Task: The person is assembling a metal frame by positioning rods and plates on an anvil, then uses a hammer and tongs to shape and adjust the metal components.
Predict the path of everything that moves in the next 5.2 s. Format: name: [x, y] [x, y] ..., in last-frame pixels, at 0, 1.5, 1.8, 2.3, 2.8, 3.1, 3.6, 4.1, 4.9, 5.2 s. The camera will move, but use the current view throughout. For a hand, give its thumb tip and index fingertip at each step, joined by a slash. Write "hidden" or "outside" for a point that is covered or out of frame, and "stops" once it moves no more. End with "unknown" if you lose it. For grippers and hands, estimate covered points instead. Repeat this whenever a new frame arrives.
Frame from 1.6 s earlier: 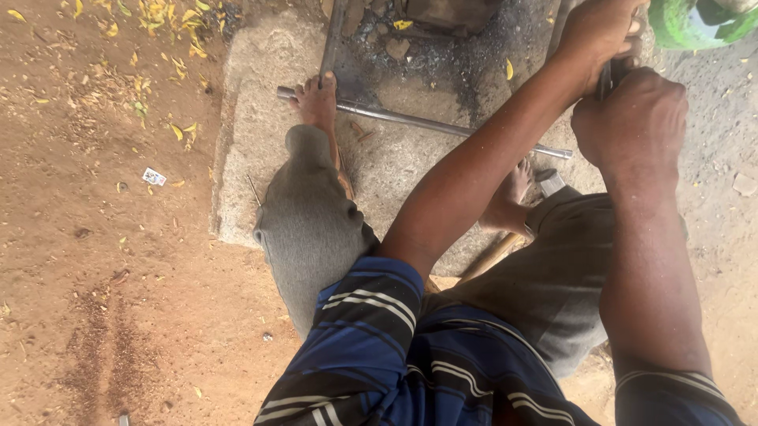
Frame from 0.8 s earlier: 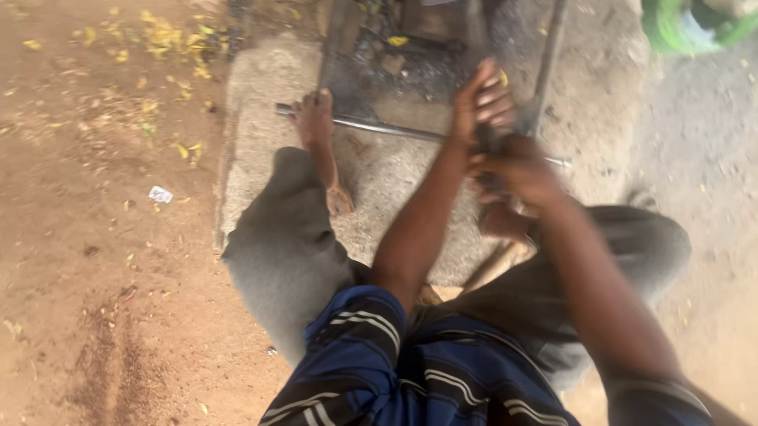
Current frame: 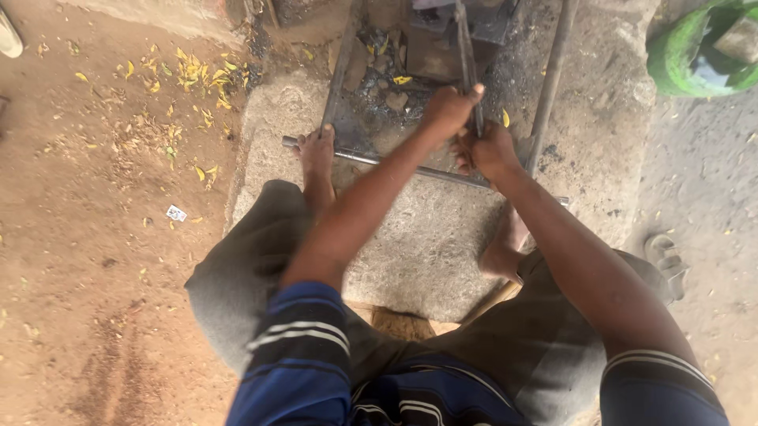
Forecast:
long metal tongs: [468, 65] [479, 43] [468, 41] [449, 59] [441, 63] [444, 70] [454, 66] [453, 65] [465, 48] [468, 43]
flat bluish metal plate: [436, 2] hidden hidden hidden [417, 2] [425, 11] hidden hidden hidden hidden
left hand: [483, 87]/[469, 116] [487, 65]/[477, 83] [474, 55]/[472, 74] [464, 72]/[460, 90] [450, 86]/[446, 100] [452, 87]/[447, 104] [460, 82]/[455, 96] [458, 86]/[453, 102] [472, 61]/[469, 72] [477, 53]/[473, 73]
right hand: [463, 131]/[463, 136] [478, 96]/[475, 105] [469, 105]/[470, 117] [445, 125]/[448, 137] [431, 136]/[430, 147] [432, 138]/[427, 141] [437, 132]/[432, 137] [436, 135]/[432, 136] [449, 111]/[448, 121] [451, 108]/[452, 114]

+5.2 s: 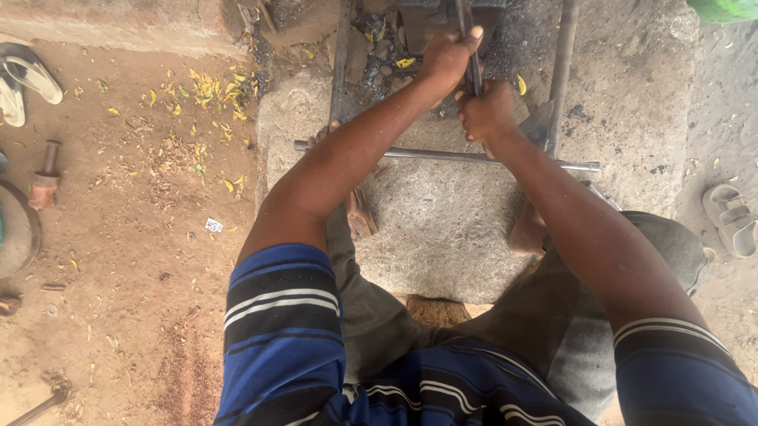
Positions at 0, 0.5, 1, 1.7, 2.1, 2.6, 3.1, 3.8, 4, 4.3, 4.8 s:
long metal tongs: [467, 21] [469, 17] [475, 6] [465, 14] [456, 25] [444, 40] [444, 43] [470, 18] [473, 18] [467, 25] [459, 32]
left hand: [479, 29]/[479, 51] [483, 25]/[482, 47] [491, 6]/[487, 28] [480, 18]/[475, 46] [473, 35]/[469, 60] [458, 54]/[457, 79] [459, 59]/[457, 81] [479, 23]/[479, 45] [483, 23]/[479, 48] [478, 33]/[477, 52] [468, 46]/[467, 62]
right hand: [456, 95]/[457, 101] [461, 87]/[465, 98] [475, 74]/[478, 83] [463, 90]/[467, 98] [455, 106]/[457, 112] [442, 121]/[441, 129] [440, 120]/[438, 129] [460, 90]/[462, 98] [460, 86]/[464, 99] [454, 94]/[456, 102] [443, 102]/[446, 115]

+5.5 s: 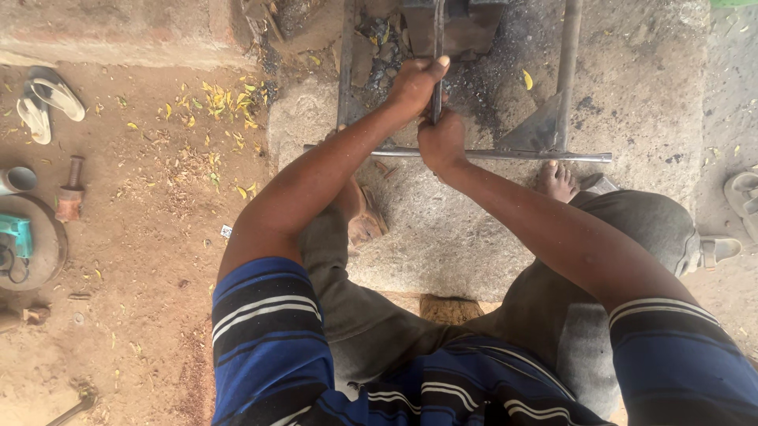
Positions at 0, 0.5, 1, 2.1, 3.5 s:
long metal tongs: [439, 43] [441, 42] [466, 13] [465, 15] [467, 79]
left hand: [445, 59]/[444, 78] [449, 59]/[449, 74] [478, 18]/[478, 32] [482, 11]/[474, 45] [481, 108]/[475, 125]
right hand: [425, 119]/[424, 121] [428, 117]/[423, 126] [457, 84]/[458, 91] [467, 73]/[471, 79] [462, 158]/[462, 163]

